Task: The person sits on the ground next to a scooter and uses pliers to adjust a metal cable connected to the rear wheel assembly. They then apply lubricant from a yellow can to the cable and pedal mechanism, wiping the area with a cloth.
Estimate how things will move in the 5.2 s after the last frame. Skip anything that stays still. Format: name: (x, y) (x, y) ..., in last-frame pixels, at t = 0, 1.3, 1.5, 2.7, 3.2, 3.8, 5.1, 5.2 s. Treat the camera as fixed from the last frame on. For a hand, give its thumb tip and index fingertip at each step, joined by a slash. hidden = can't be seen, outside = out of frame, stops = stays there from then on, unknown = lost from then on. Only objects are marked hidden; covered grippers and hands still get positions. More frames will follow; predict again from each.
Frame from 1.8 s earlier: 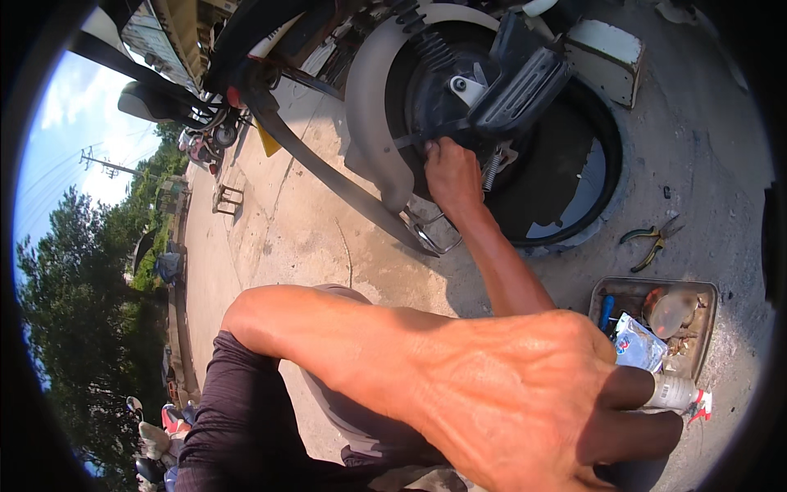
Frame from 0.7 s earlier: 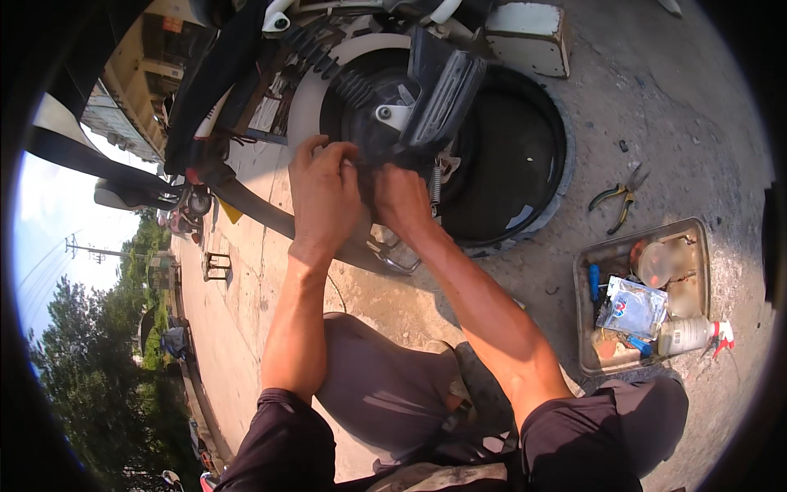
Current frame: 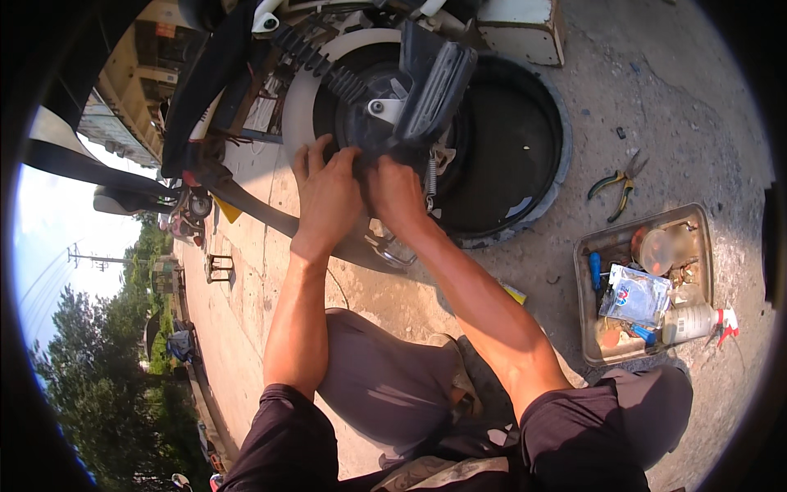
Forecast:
right hand: (369, 175)/(379, 173) (374, 175)/(369, 175) (374, 172)/(367, 172) (372, 164)/(358, 175) (368, 166)/(360, 179) (367, 168)/(368, 168) stops

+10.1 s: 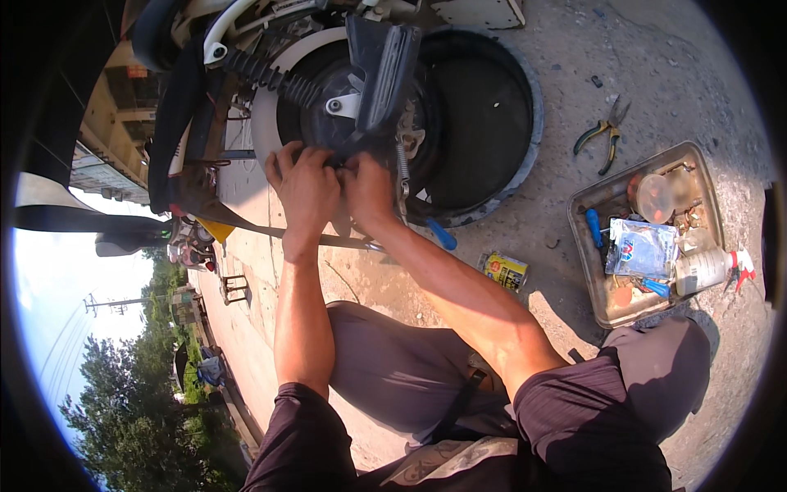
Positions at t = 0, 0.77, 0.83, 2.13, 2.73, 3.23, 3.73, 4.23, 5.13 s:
yellow can: (505, 271) (505, 271) (505, 271) (505, 271) (505, 271) (505, 271) (505, 268) (491, 282) (496, 264)
metal can cap with applicator brush: hidden hidden hidden hidden (476, 265) (475, 268) (475, 272) (474, 276) (431, 269)
left hand: (324, 169)/(330, 155) (322, 169)/(326, 155) (320, 168)/(324, 154) (448, 308)/(451, 303) (437, 257)/(439, 251) (485, 288)/(482, 260) (494, 285)/(490, 254) (477, 278)/(474, 265) (424, 270)/(434, 259)
right hand: (342, 173)/(349, 167) (339, 170)/(340, 167) (337, 170)/(337, 168) (584, 134)/(575, 135) (457, 382)/(429, 365) (484, 412)/(471, 398) (515, 282)/(500, 244) (494, 296)/(487, 262) (496, 280)/(493, 245)

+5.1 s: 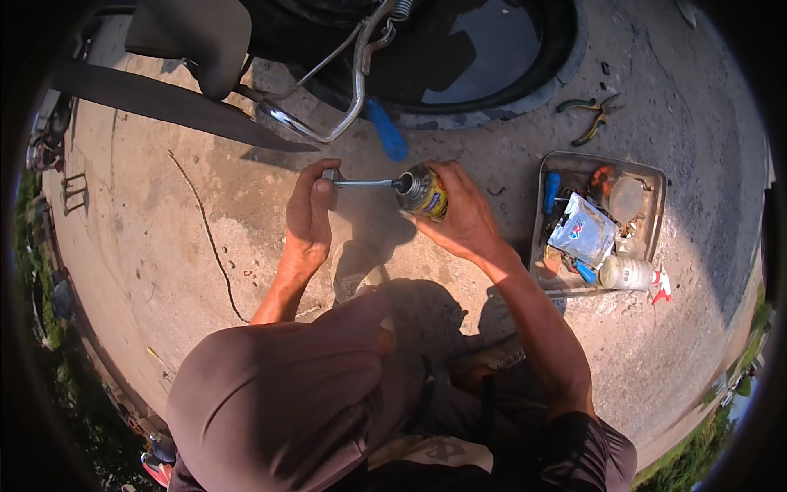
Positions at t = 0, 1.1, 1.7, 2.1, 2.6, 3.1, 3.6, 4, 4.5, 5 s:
yellow can: (423, 193) (414, 198) (412, 200) (411, 200) (409, 199) (409, 197) (406, 193) (402, 175) (413, 161) (427, 145)
metal can cap with applicator brush: (333, 181) hidden hidden (322, 129) (320, 121) (306, 147) (359, 192) hidden hidden hidden
left hand: (326, 180)/(338, 166) (317, 142)/(297, 121) (326, 149)/(310, 129) (331, 159)/(313, 134) (303, 125)/(316, 117) (300, 146)/(318, 143) (361, 196)/(366, 177) (327, 159)/(310, 125) (306, 49)/(282, 37) (305, 53)/(282, 42)
right hand: (419, 214)/(427, 167) (421, 224)/(426, 169) (419, 225)/(424, 175) (417, 227)/(424, 175) (419, 225)/(424, 175) (422, 221)/(424, 175) (413, 220)/(412, 172) (398, 178)/(415, 138) (366, 118)/(362, 105) (358, 123)/(367, 92)

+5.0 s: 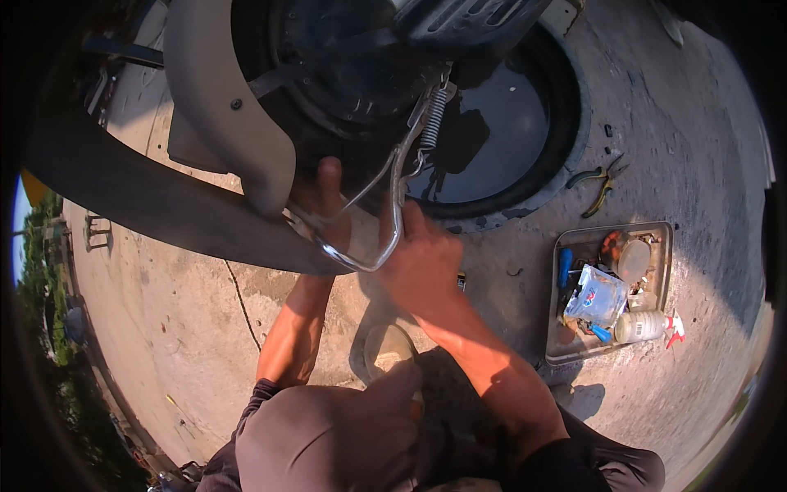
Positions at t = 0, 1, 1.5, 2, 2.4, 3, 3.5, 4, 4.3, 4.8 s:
blue-handled awl tool: hidden hidden hidden (392, 218) (402, 232) (394, 243) (387, 226) (381, 209) (377, 199) (359, 202)
left hand: (338, 159)/(314, 144) (335, 163)/(318, 149) (334, 155)/(320, 143) (331, 165)/(320, 154) (389, 272)/(386, 249) (463, 425)/(468, 408) (484, 396)/(474, 386) (332, 164)/(319, 177) (315, 156)/(307, 175) (313, 162)/(298, 172)
right hand: (390, 228)/(396, 198) (380, 219)/(376, 213) (385, 201)/(377, 197) (372, 202)/(371, 196) (385, 201)/(370, 205) (381, 211)/(380, 210) (376, 207)/(375, 214) (369, 199)/(373, 208) (375, 207)/(375, 219) (361, 219)/(364, 226)

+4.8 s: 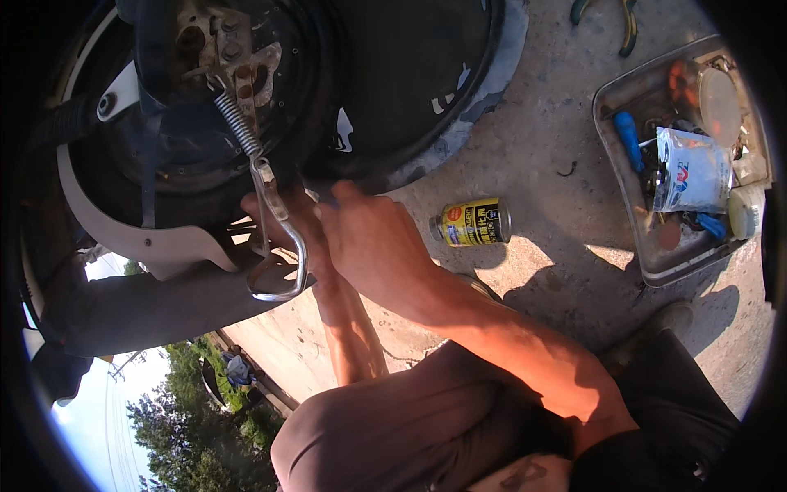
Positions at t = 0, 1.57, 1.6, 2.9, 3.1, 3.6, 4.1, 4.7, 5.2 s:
yellow can: (473, 223) (473, 223) (473, 223) (473, 223) (473, 223) (473, 223) (473, 223) (453, 228) (468, 217)
blue-handled awl tool: (317, 199) (318, 214) (318, 214) (337, 216) (340, 218) (340, 214) (329, 191) (355, 186) (355, 186)
left hand: (284, 177)/(282, 191) (297, 200)/(280, 195) (297, 199)/(280, 195) (283, 191)/(281, 184) (277, 196)/(276, 182) (281, 190)/(278, 179) (283, 187)/(283, 181) (409, 238)/(392, 216) (436, 248)/(422, 217)
right hand: (324, 215)/(343, 212) (322, 221)/(318, 219) (322, 221)/(317, 220) (340, 224)/(342, 231) (344, 227)/(345, 227) (344, 220)/(347, 228) (340, 221)/(347, 209) (455, 244)/(447, 210) (484, 232)/(452, 196)

